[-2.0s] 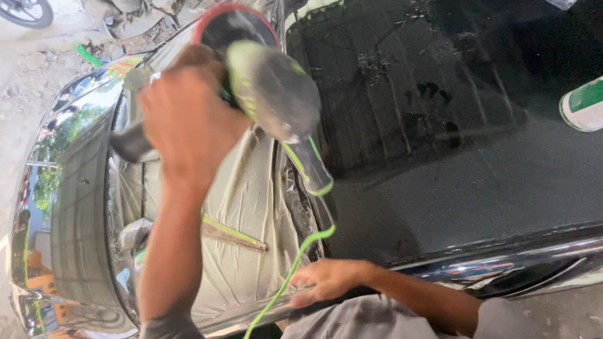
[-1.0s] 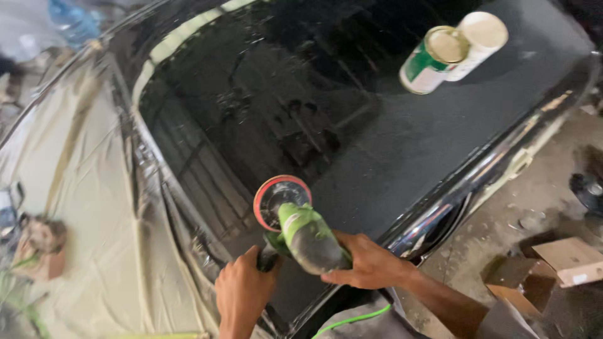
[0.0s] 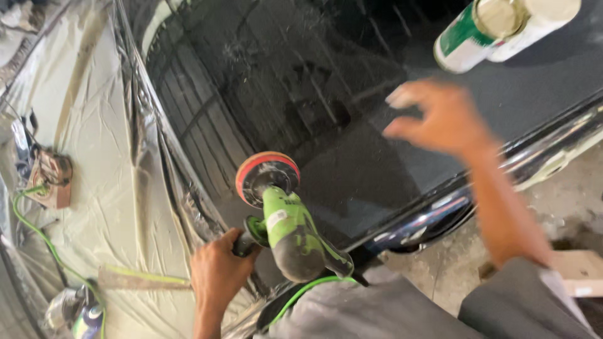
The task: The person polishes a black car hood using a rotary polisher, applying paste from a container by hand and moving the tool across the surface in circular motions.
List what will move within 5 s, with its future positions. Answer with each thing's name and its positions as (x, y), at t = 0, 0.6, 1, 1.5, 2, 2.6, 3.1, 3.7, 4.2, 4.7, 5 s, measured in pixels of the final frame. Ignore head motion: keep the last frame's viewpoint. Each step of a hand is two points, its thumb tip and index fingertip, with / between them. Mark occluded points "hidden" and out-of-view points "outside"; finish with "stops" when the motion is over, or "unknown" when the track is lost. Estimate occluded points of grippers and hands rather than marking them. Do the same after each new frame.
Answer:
green rotary polisher with red pad: (285, 217) (277, 231) (260, 233) (271, 236) (304, 239) (303, 232) (251, 236) (209, 250) (251, 235) (325, 224) (353, 214)
left hand: (259, 243)/(242, 239) (238, 252)/(228, 242) (233, 252)/(221, 245) (241, 251)/(230, 241) (257, 251)/(256, 229) (268, 247)/(258, 232) (228, 264)/(220, 254) (194, 279)/(183, 270) (223, 258)/(214, 249) (288, 237)/(276, 221) (315, 226)/(303, 210)
right hand: (394, 134)/(400, 103) (306, 173)/(335, 128) (286, 220)/(291, 178) (308, 257)/(307, 211) (342, 206)/(360, 169) (377, 147)/(395, 113) (326, 191)/(335, 148) (237, 227)/(241, 186) (314, 276)/(308, 236) (339, 197)/(347, 168) (372, 130)/(391, 99)

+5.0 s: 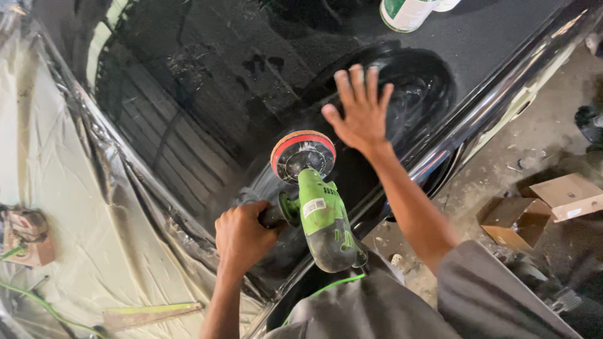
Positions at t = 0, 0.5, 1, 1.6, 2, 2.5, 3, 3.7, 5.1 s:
green rotary polisher with red pad: (320, 202) (327, 197) (293, 205) (321, 244) (310, 241) (312, 266) (273, 159) (353, 199) (303, 235)
left hand: (286, 223)/(272, 211) (295, 218)/(279, 207) (277, 233)/(261, 225) (283, 263)/(277, 250) (283, 262)/(272, 249) (284, 278)/(277, 269) (254, 215)/(233, 199) (265, 258)/(285, 241) (278, 276)/(268, 271)
right hand: (323, 117)/(333, 83) (321, 122)/(318, 82) (362, 183)/(412, 140) (302, 188)/(306, 180) (304, 178)/(289, 165) (304, 179)/(272, 192) (291, 211)/(283, 159) (357, 239)/(358, 211) (322, 263)/(321, 243)

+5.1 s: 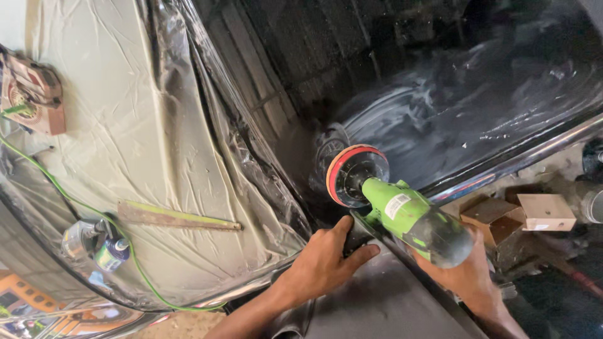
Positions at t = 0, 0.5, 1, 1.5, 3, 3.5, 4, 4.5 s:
green rotary polisher with red pad: (400, 209) (368, 240) (349, 249) (423, 228) (344, 258) (321, 248) (291, 197) (286, 195)
left hand: (377, 248)/(350, 235) (354, 280)/(337, 263) (343, 285)/(327, 270) (401, 261)/(368, 250) (337, 292)/(325, 299) (317, 278)/(315, 290) (288, 228)/(289, 244) (284, 227)/(279, 244)
right hand: (406, 240)/(413, 222) (384, 274)/(387, 248) (379, 290)/(373, 249) (426, 269)/(422, 255) (382, 299)/(380, 261) (355, 284)/(354, 247) (323, 232)/(329, 200) (318, 227)/(324, 198)

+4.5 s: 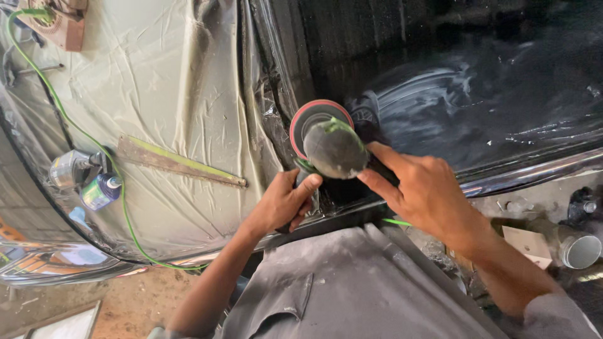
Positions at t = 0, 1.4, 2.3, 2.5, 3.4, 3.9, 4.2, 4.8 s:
green rotary polisher with red pad: (330, 141) (437, 191) (437, 193) (436, 193) (463, 181) (494, 172) (558, 154) (531, 158)
left hand: (319, 175)/(307, 195) (408, 219)/(381, 204) (401, 221)/(367, 225) (403, 221)/(368, 223) (429, 205)/(391, 202) (466, 194)/(421, 195) (527, 166)/(467, 159) (500, 174)/(445, 167)
right hand: (363, 173)/(371, 148) (453, 238)/(458, 236) (457, 235)/(455, 223) (457, 236)/(455, 223) (479, 228)/(475, 221) (508, 215)/(494, 215) (566, 194)/(542, 194) (536, 200)/(519, 208)

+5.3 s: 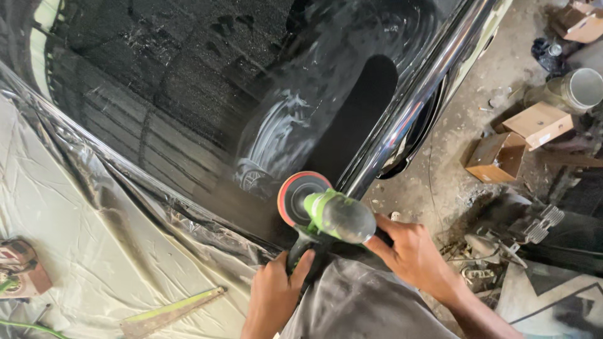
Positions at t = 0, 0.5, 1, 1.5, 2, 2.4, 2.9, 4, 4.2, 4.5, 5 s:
green rotary polisher with red pad: (327, 210) (343, 184) (399, 112) (456, 62) (488, 17) (428, 65) (363, 136) (272, 243) (280, 230) (305, 186) (356, 130)
left hand: (309, 254)/(294, 264) (324, 228)/(307, 249) (381, 151)/(351, 177) (433, 97)/(391, 126) (461, 51)/(418, 86) (408, 104)/(373, 137) (345, 179)/(325, 208) (272, 281)/(275, 295) (278, 271)/(280, 290) (302, 229)/(297, 262) (345, 172)/(331, 212)
right hand: (366, 238)/(366, 223) (381, 210)/(383, 196) (437, 137)/(440, 143) (496, 84)/(484, 92) (522, 38)/(510, 60) (468, 86)/(461, 95) (403, 155)/(411, 158) (298, 262)/(292, 234) (310, 245)/(306, 219) (344, 198)/(344, 180) (402, 143)/(411, 148)

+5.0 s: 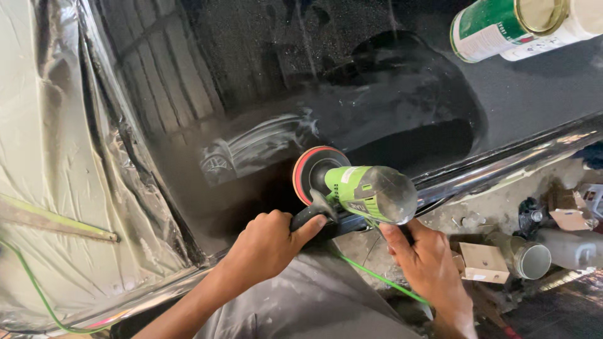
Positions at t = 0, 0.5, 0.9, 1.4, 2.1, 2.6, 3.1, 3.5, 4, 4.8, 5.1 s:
green rotary polisher with red pad: (353, 186) (412, 166) (451, 153) (479, 138) (321, 166) (216, 200) (288, 153) (193, 168) (267, 82) (187, 233) (129, 164)
left hand: (321, 220)/(282, 247) (381, 198)/(340, 223) (422, 183)/(379, 205) (445, 163)/(397, 177) (290, 206)/(263, 227) (201, 240)/(196, 267) (258, 195)/(240, 218) (183, 211)/(174, 245) (239, 123)/(211, 170) (197, 267)/(207, 300) (149, 214)/(164, 250)
right hand: (386, 226)/(389, 232) (441, 205)/(434, 206) (478, 189)/(468, 202) (501, 176)/(487, 182) (355, 202)/(364, 188) (240, 235)/(250, 206) (324, 189)/(337, 170) (233, 207)/(241, 172) (306, 126)/(319, 113) (208, 257)/(218, 217) (170, 186)/(181, 152)

